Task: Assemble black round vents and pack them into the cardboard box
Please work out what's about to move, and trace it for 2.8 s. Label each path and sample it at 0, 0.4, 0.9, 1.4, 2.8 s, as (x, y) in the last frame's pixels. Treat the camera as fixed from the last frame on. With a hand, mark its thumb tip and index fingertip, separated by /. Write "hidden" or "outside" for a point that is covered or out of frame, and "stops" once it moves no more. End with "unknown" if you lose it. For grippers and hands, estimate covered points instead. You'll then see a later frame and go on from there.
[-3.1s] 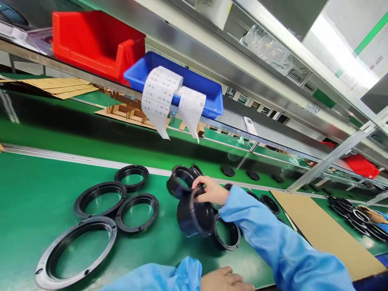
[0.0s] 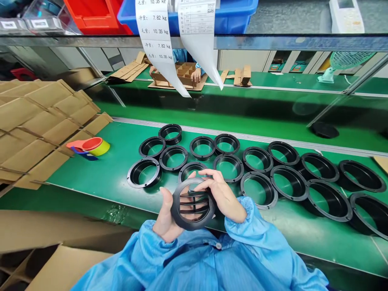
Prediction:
black round louvered vent: (193, 205) (191, 201) (187, 202) (176, 210) (179, 207)
left hand: (164, 187)/(193, 176) (164, 184)/(190, 173) (165, 183)/(191, 179) (161, 191)/(182, 185) (162, 189)/(181, 186)
right hand: (212, 183)/(195, 191) (218, 179)/(200, 187) (207, 206)/(193, 188) (186, 226)/(180, 198) (182, 231)/(180, 177)

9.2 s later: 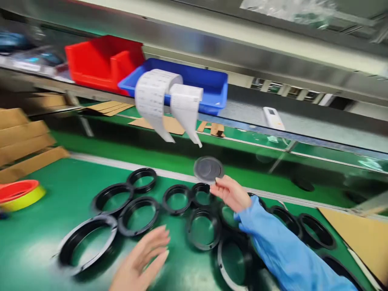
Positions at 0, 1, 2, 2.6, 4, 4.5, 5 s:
black round louvered vent: (209, 170) outside outside outside outside outside outside
right hand: (215, 178)/(216, 180) outside/(129, 276) outside outside outside outside outside

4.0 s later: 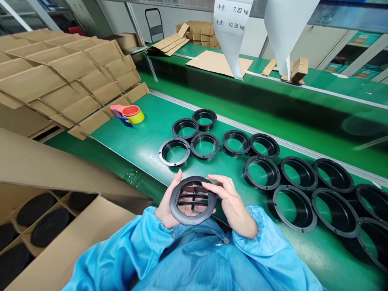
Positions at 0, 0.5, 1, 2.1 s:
black round louvered vent: (193, 200) (195, 204) (198, 203) (174, 191)
left hand: (182, 175)/(206, 184) (185, 174)/(210, 188) (187, 174)/(210, 188) (161, 171)/(183, 177)
right hand: (224, 202)/(204, 186) (226, 201)/(207, 189) (228, 197)/(209, 188) (172, 213)/(169, 163)

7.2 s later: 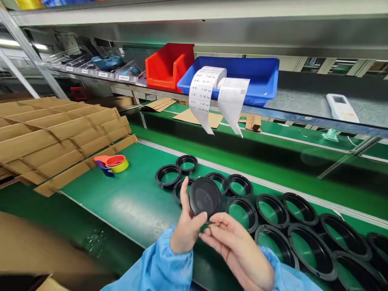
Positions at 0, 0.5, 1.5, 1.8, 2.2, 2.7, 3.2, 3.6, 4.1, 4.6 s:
black round louvered vent: (205, 198) (191, 230) (199, 246) (198, 246) (199, 244) (204, 241) (205, 240) (206, 241) (205, 240) (201, 240)
left hand: (205, 210)/(187, 180) (170, 224)/(197, 210) (190, 210)/(209, 225) (190, 210)/(211, 226) (186, 212)/(205, 226) (193, 214)/(207, 228) (194, 221)/(209, 225) (195, 223)/(209, 224) (193, 214)/(209, 222) (191, 216)/(208, 226)
right hand: (212, 232)/(211, 224) (198, 248)/(190, 222) (223, 227)/(204, 229) (221, 228)/(203, 231) (217, 229)/(203, 230) (218, 226)/(206, 229) (218, 225)/(206, 229) (218, 225)/(207, 229) (219, 225)/(207, 229) (221, 233)/(208, 231)

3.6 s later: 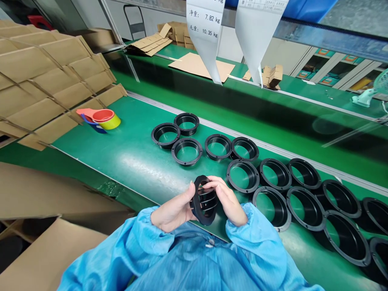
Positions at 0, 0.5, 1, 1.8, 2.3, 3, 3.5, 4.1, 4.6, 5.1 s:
black round louvered vent: (204, 200) (202, 199) (198, 200) (201, 199) (199, 200) (200, 202) (200, 200) (194, 195) (183, 188) (178, 165)
left hand: (192, 184)/(207, 184) (190, 175)/(208, 182) (188, 177)/(207, 186) (191, 175)/(211, 183) (189, 176)/(208, 186) (189, 178)/(209, 188) (188, 178)/(205, 186) (186, 177)/(201, 181) (175, 172)/(191, 174) (151, 192)/(164, 190)
right hand: (217, 186)/(205, 189) (219, 186)/(206, 189) (221, 194)/(207, 191) (221, 190)/(207, 190) (221, 189)/(207, 192) (223, 191)/(208, 191) (223, 189)/(208, 187) (203, 214)/(197, 193) (171, 213)/(178, 165) (164, 177)/(177, 149)

